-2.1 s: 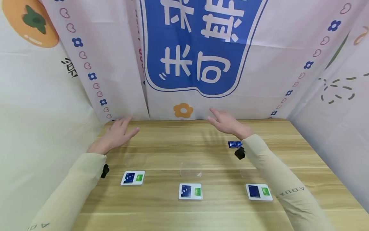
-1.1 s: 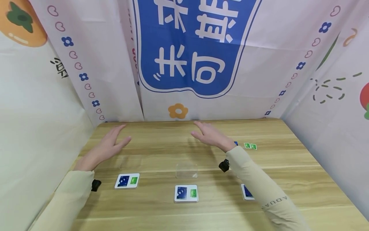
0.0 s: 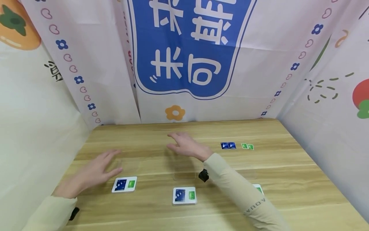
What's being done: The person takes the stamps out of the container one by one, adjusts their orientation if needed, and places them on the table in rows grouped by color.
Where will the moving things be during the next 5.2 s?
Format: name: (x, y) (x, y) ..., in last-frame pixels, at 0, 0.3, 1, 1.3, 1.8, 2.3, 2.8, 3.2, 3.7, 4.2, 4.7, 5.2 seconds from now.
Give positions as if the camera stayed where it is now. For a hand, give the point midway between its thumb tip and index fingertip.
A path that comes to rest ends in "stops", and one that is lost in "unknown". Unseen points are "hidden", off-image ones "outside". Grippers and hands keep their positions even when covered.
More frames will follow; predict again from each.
left hand: (118, 159) (116, 166) (115, 176) (115, 179) (115, 181) stops
right hand: (163, 139) (160, 141) (144, 154) (138, 159) (128, 171) (124, 177) (121, 180) (122, 181) (120, 181) (116, 183) stops

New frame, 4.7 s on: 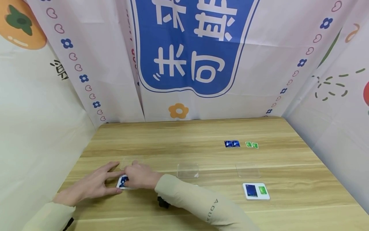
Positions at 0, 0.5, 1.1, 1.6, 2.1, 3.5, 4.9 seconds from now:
blue stamp with white dots: (125, 182) (125, 182) (124, 182) (124, 182) (124, 177) (140, 168) (162, 157)
right hand: (120, 180) (121, 179) (120, 179) (122, 176) (122, 173) (136, 164) (158, 153)

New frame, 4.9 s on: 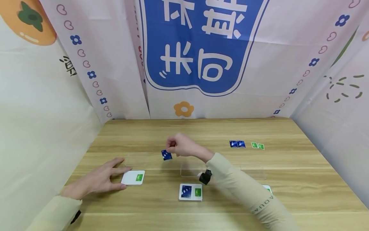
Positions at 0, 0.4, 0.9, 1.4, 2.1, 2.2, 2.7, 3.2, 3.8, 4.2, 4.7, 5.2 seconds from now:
blue stamp with white dots: (167, 155) (172, 152) (180, 148) (187, 145) (196, 145) (197, 145) (203, 143) (209, 142) (214, 142) (216, 143) (219, 144) (222, 143)
right hand: (162, 151) (168, 148) (177, 145) (183, 142) (192, 142) (194, 141) (199, 140) (205, 139) (210, 139) (212, 139) (216, 141) (219, 140)

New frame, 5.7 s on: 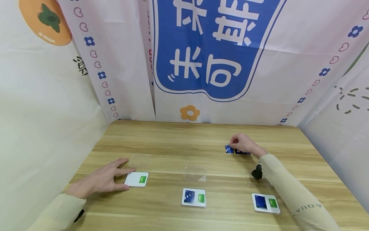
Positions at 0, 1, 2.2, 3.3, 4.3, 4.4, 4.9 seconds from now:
right hand: (226, 146) (226, 146) (227, 147) (226, 146) (221, 141) (221, 141) (214, 138)

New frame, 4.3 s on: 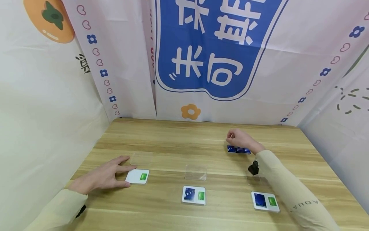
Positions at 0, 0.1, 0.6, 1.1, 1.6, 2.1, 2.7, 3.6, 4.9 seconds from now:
right hand: (222, 140) (221, 139) (214, 137) (206, 138) (195, 139) (189, 141) (180, 141) (168, 149) (144, 169)

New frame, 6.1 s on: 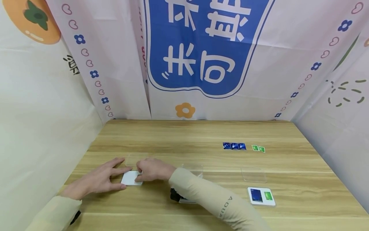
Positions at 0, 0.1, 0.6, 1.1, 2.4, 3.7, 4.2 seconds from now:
green stamp with white border: (139, 178) (139, 178) (139, 177) (139, 178) (142, 169) (163, 157) (174, 152)
right hand: (134, 177) (134, 177) (135, 178) (136, 176) (138, 167) (156, 155) (167, 150)

